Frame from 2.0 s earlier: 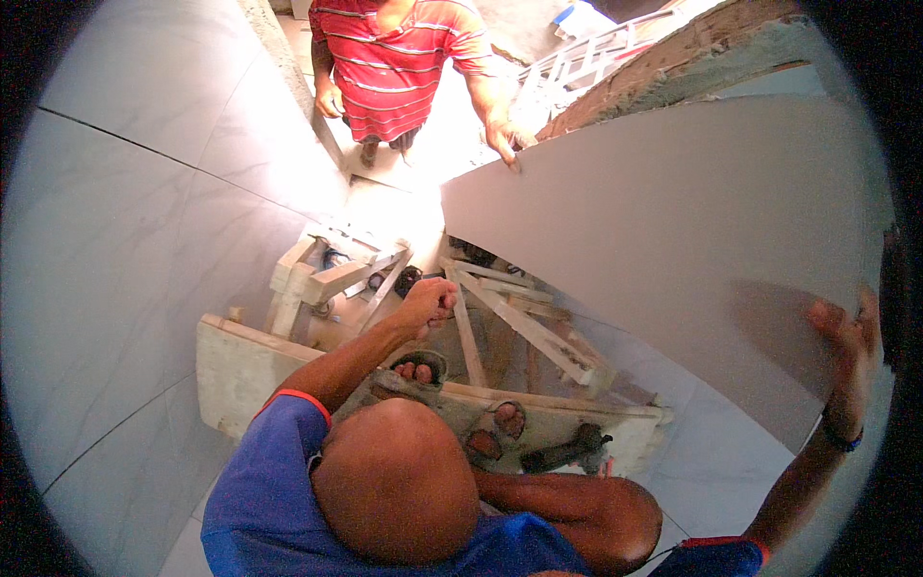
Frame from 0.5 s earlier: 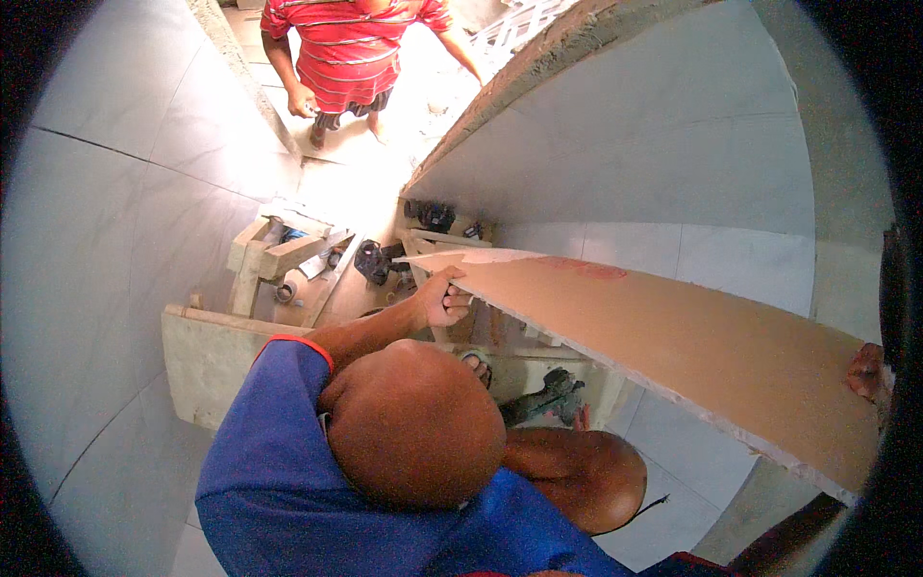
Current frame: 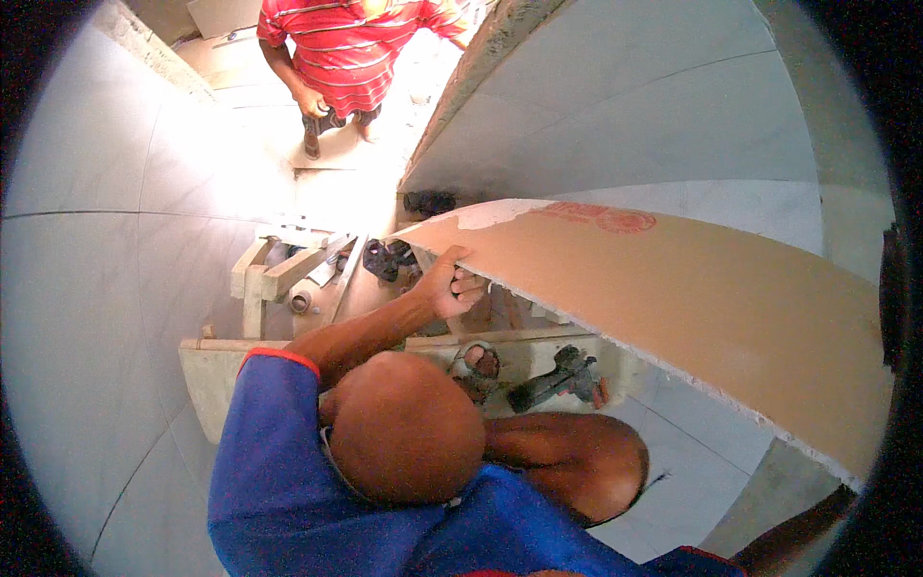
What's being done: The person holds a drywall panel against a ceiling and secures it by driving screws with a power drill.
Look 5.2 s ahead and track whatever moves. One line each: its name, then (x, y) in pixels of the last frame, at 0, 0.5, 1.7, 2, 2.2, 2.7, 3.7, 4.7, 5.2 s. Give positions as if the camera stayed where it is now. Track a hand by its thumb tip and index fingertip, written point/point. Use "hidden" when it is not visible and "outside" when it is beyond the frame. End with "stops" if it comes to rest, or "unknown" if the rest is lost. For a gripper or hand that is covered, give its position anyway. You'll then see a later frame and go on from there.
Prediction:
drywall panel: (635, 286) (792, 316) hidden hidden hidden hidden hidden hidden (844, 424)
left hand: (469, 248)/(465, 262) (595, 253)/(584, 290) (683, 480)/(753, 493) (633, 427)/(653, 471) (688, 405)/(685, 446) (796, 154)/(789, 191) unknown

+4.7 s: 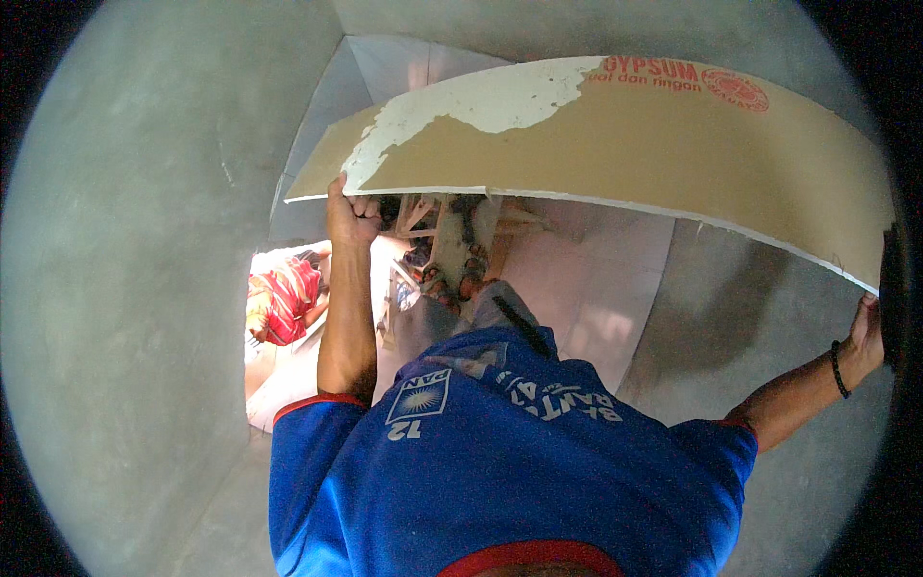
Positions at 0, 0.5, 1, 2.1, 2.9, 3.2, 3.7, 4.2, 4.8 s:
drywall panel: (555, 127) (553, 135) (553, 158) (539, 156) (529, 185) (535, 202) (580, 208) (572, 164) (579, 148)
left hand: (342, 174)/(349, 181) (342, 173)/(349, 178) (337, 171)/(343, 176) (332, 162)/(337, 166) (331, 141)/(334, 143) (324, 126)/(329, 133) (297, 73)/(303, 81) (267, 37)/(278, 34) outside

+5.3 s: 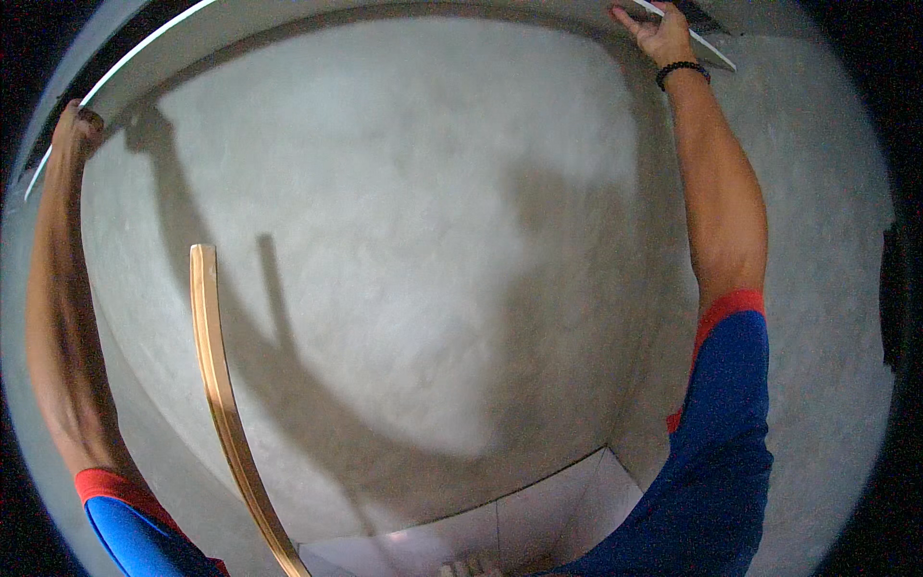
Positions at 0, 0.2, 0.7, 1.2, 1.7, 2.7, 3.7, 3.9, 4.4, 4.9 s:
drywall panel: (339, 4) (335, 13) (346, 11) (300, 44) (254, 74) (135, 83) (206, 24) (206, 30) outside (262, 5)
left hand: (80, 107)/(86, 113) (77, 109)/(82, 118) (74, 113)/(84, 118) (97, 125)/(107, 131) (134, 121)/(139, 131) (84, 125)/(85, 136) (57, 137)/(70, 137) (66, 130)/(76, 134) (88, 114)/(85, 136) (81, 122)/(78, 144)
right hand: outside/(655, 1) outside/(641, 8) outside outside (350, 23)/(370, 30) (221, 38)/(237, 10) outside outside outside outside

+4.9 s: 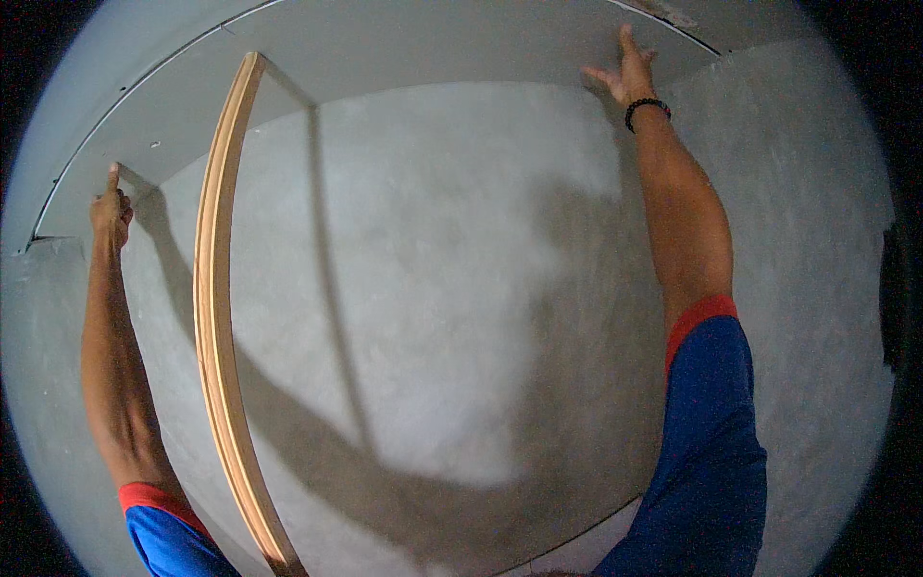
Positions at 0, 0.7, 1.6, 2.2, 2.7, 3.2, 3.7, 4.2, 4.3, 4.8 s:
drywall panel: (375, 40) (381, 33) (370, 33) (339, 36) (345, 31) (284, 45) (305, 25) (357, 20) (361, 20) (298, 34)
left hand: (116, 164)/(113, 192) (116, 168)/(110, 199) (116, 167)/(113, 200) (118, 164)/(114, 191) (117, 165)/(113, 194) (114, 160)/(121, 180) (107, 124)/(121, 138) (147, 84)/(144, 112) (151, 83)/(146, 115) (102, 123)/(99, 159)
right hand: (619, 27)/(641, 45) (653, 21)/(642, 38) (615, 12)/(625, 26) (582, 2)/(584, 17) outside/(601, 13) outside (545, 1)/outside (556, 35)/(578, 10) (553, 31)/(581, 10) (394, 54)/(483, 35)

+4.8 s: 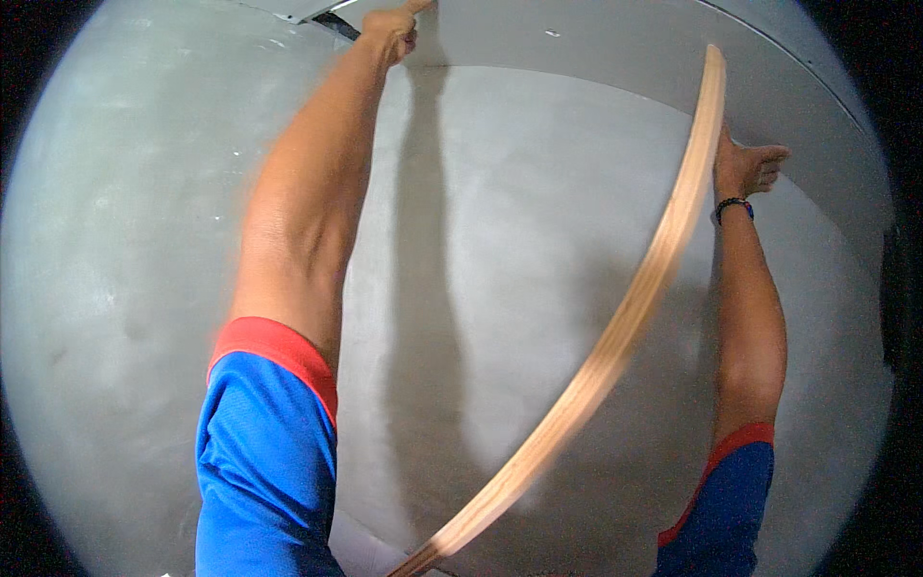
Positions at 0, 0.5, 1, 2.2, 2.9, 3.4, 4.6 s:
drywall panel: (656, 50) (629, 70) (630, 67) (669, 77) (777, 134) (777, 133) (778, 122)
left hand: outside/(410, 21) (408, 45)/(373, 42) (404, 34)/(353, 34) (372, 6)/(371, 28) (366, 13)/(364, 31) (358, 18)/(353, 35) (367, 11)/(363, 25)
right hand: (715, 120)/(785, 155) (710, 135)/(778, 166) (706, 121)/(783, 163) (827, 183)/(836, 198) unknown

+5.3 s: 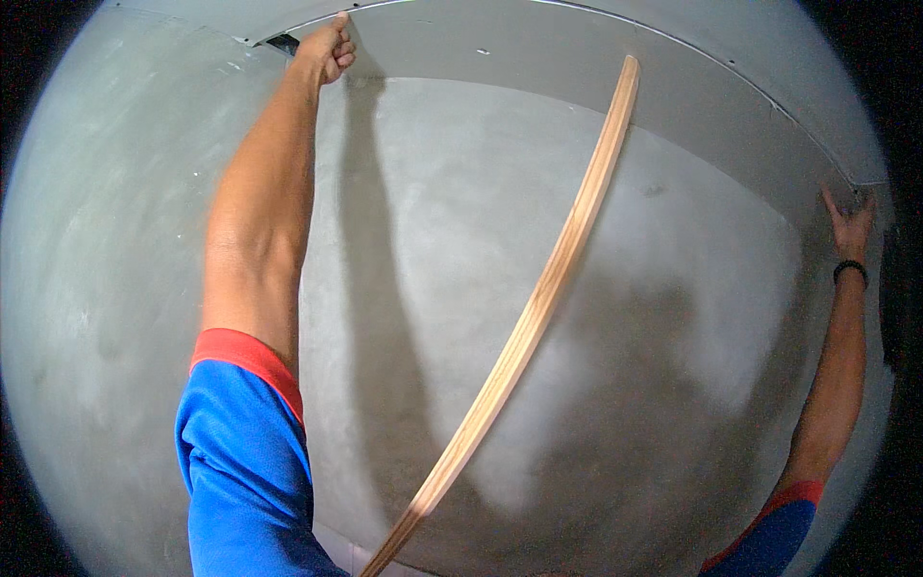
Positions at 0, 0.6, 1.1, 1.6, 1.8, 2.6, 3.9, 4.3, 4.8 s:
drywall panel: (613, 66) (595, 51) (585, 51) (583, 50) (577, 57) (545, 26) (592, 47) stops
left hand: (345, 13)/(340, 30) (324, 11)/(316, 33) (330, 14)/(327, 30) (324, 16)/(322, 32) (331, 16)/(334, 32) (348, 12)/(342, 27) (386, 8)/(375, 18) (383, 5)/(373, 16) (419, 13)/(403, 14)
right hand: (833, 190)/(864, 181) (830, 178)/(848, 172) (818, 174)/(850, 163) (834, 162)/(853, 155) (813, 165)/(845, 161) (819, 125)/(835, 127) (778, 134)/(793, 140) (767, 129)/(779, 132) (762, 132)/(782, 119)

